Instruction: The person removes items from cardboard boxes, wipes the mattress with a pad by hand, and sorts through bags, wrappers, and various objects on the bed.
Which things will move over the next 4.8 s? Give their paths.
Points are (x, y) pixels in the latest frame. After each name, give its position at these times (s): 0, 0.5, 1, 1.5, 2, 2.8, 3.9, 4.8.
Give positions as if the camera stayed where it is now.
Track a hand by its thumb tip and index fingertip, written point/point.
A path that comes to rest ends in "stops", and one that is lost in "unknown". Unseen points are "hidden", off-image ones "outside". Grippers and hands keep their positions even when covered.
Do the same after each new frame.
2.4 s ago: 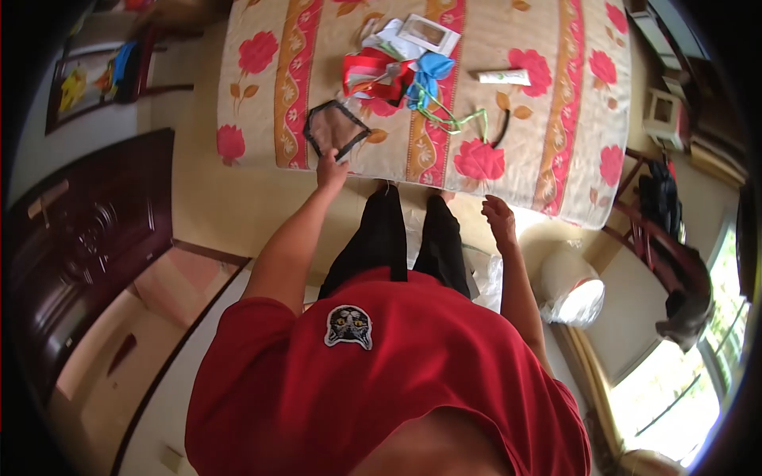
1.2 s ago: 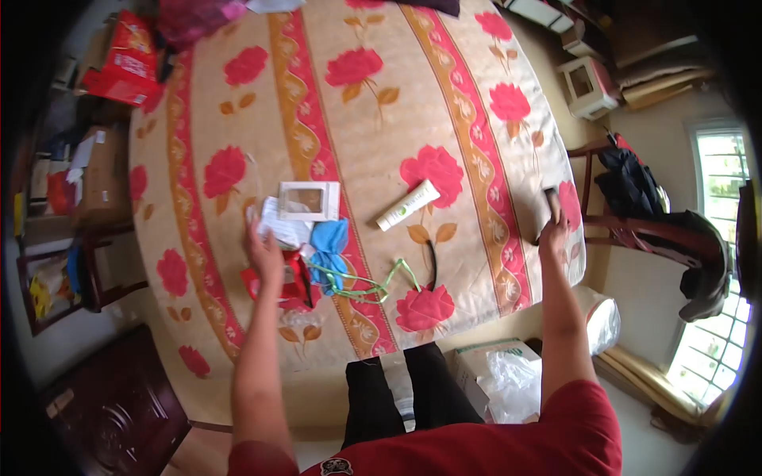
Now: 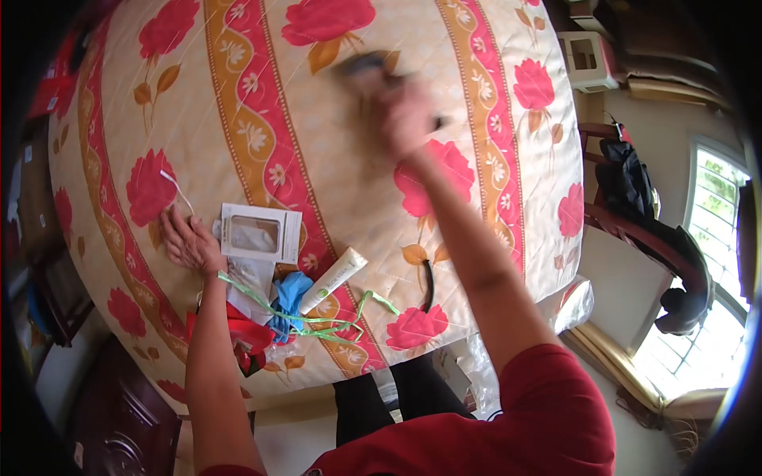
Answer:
brown pad with black trim: (379, 81) (555, 118) (222, 164) (502, 24) (197, 179) (441, 266) (526, 293) (576, 247)
left hand: (195, 217)/(173, 205) (191, 217)/(169, 206) (191, 218)/(169, 206) (190, 217)/(170, 207) (195, 219)/(176, 207) (181, 213)/(165, 199) (292, 367)/(295, 351) (399, 123)/(395, 97)
right hand: (395, 112)/(399, 107) (534, 74)/(544, 66) (247, 160)/(230, 145) (489, 21)/(507, 14) (207, 192)/(200, 183) (458, 277)/(460, 268) (520, 292)/(519, 281) (581, 243)/(590, 234)

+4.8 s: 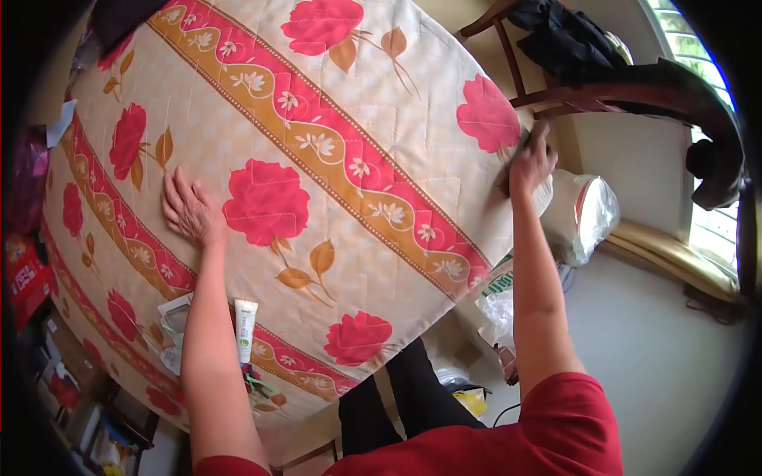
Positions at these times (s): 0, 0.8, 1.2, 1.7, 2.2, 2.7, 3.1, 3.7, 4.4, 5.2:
brown pad with black trim: (524, 155) (456, 39) (246, 228) (377, 245) (530, 245) (523, 189) (515, 181) (496, 198) (475, 183) (334, 69)
left hand: (197, 183)/(179, 168) (197, 180)/(177, 166) (198, 181)/(178, 166) (196, 183)/(180, 166) (212, 201)/(191, 184) (407, 219)/(399, 183) (436, 207)/(398, 148) (429, 202)/(389, 145) (429, 189)/(391, 143) (272, 78)/(240, 87)
right hand: (528, 147)/(536, 128) (462, 32)/(460, 23) (260, 244)/(252, 234) (401, 245)/(405, 239) (531, 246)/(530, 236) (522, 211)/(522, 189) (516, 208)/(518, 183) (516, 215)/(500, 197) (491, 181)/(469, 184) (345, 66)/(317, 70)

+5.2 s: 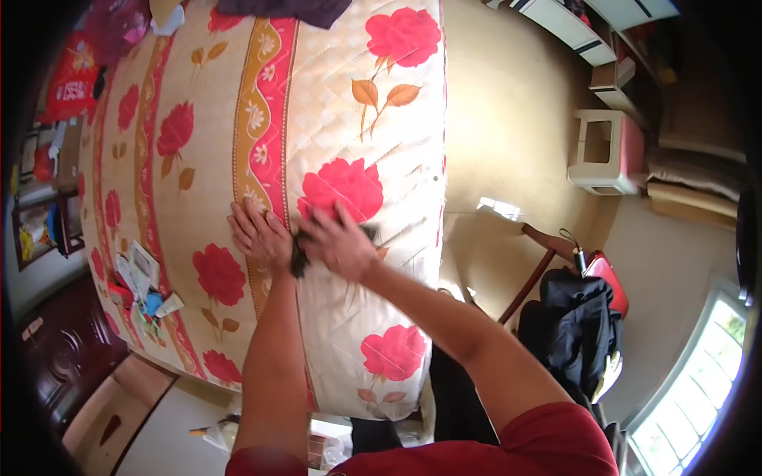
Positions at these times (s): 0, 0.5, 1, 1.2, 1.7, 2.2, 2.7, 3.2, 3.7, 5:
brown pad with black trim: (312, 248) (524, 123) (414, 280) (428, 285) (408, 391) (409, 451) (453, 435) (423, 434) (306, 423) (171, 373)
left hand: (270, 214)/(247, 201) (273, 211)/(248, 199) (273, 212)/(246, 200) (273, 212)/(247, 200) (392, 391)/(374, 374) (287, 443)/(283, 433) (327, 472)/(324, 466) (323, 471)/(320, 464) (250, 455)/(250, 450) (137, 386)/(139, 385)
right hand: (320, 252)/(302, 237) (500, 132)/(505, 111) (416, 315)/(411, 294) (424, 313)/(419, 289) (407, 398)/(401, 385) (412, 456)/(416, 445) (449, 445)/(460, 428) (415, 443)/(428, 428) (302, 432)/(311, 417) (165, 375)/(177, 372)

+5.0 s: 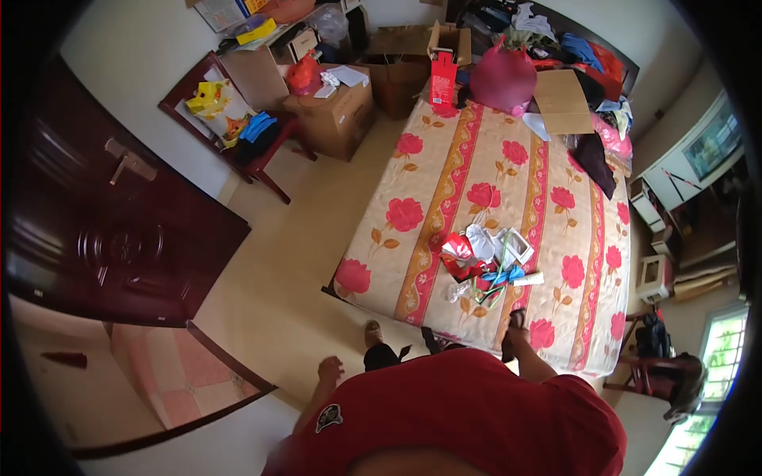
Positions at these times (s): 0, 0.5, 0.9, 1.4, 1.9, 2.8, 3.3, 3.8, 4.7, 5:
brown pad with black trim: (514, 327) (487, 360) (486, 363) (540, 360) (545, 337) (535, 304) (474, 279) (558, 298) (548, 289) (481, 252)
red plastic food bag: (458, 256) (458, 256) (458, 256) (458, 256) (463, 257) (421, 226) (421, 235) stops
left hand: (338, 361)/(340, 362) (339, 303)/(339, 299) (398, 323)/(395, 319) (445, 283)/(447, 266) (454, 258)/(467, 244) (414, 236)/(421, 213) (415, 243)/(421, 212) stops
right hand: (502, 331)/(510, 331) (481, 357)/(483, 361) (485, 356)/(486, 361) (540, 353)/(540, 361) (543, 329)/(553, 337) (538, 303)/(541, 302) (472, 284)/(482, 273) (562, 291)/(567, 291) (552, 285)/(556, 282) (483, 253)/(485, 242)

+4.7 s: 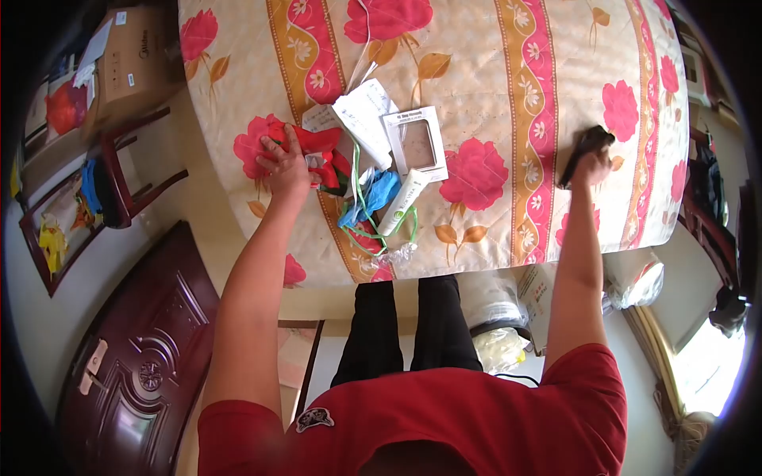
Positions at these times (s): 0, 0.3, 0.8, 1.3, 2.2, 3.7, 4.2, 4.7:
brown pad with black trim: (586, 152) (438, 150) (610, 138) (561, 136) (381, 96) (530, 198) (455, 243) (476, 239)
red plastic food bag: (312, 158) (317, 159) (313, 160) (308, 158) (315, 156) (307, 167) (294, 158) (304, 179)
left hand: (314, 180)/(287, 126) (314, 179)/(286, 125) (312, 182)/(284, 128) (310, 183)/(284, 127) (313, 181)/(286, 126) (318, 170)/(290, 123) (308, 163)/(285, 115) (307, 179)/(291, 160)
right hand: (593, 146)/(598, 138) (443, 146)/(437, 126) (607, 132)/(624, 137) (561, 136)/(562, 120) (363, 104)/(348, 94) (531, 206)/(529, 194) (454, 258)/(460, 245) (470, 239)/(487, 226)

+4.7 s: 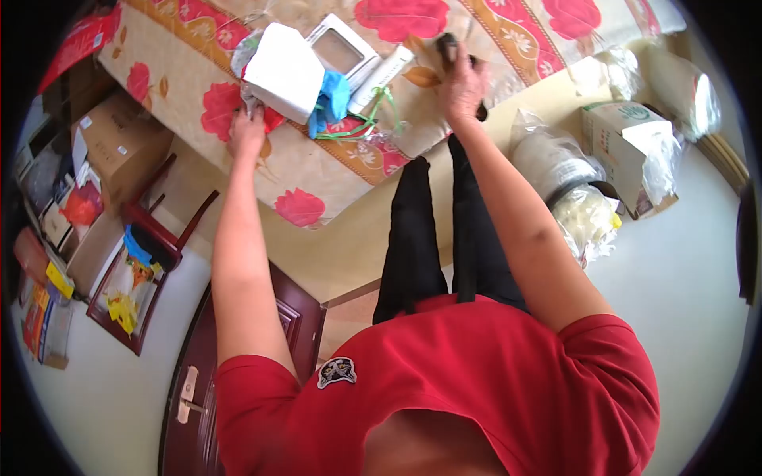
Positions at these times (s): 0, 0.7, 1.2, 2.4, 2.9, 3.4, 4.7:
brown pad with black trim: (456, 65) (414, 45) stops
red plastic food bag: (262, 112) (274, 172) (259, 177) (298, 131) (320, 181) (315, 168) (327, 242)
white tube: (381, 80) (364, 102) (382, 31) (378, 18) stops
left hand: (262, 109)/(246, 106) (282, 173)/(275, 167) (266, 175)/(259, 169) (279, 226)/(269, 215) (310, 210)/(316, 205) (292, 232)/(295, 224) (336, 231)/(328, 220)
right hand: (452, 71)/(457, 45) (370, 88)/(358, 88) (390, 45)/(386, 22) (345, 123)/(341, 117) (341, 158)/(337, 148) (394, 116)/(394, 113) (355, 212)/(362, 207)

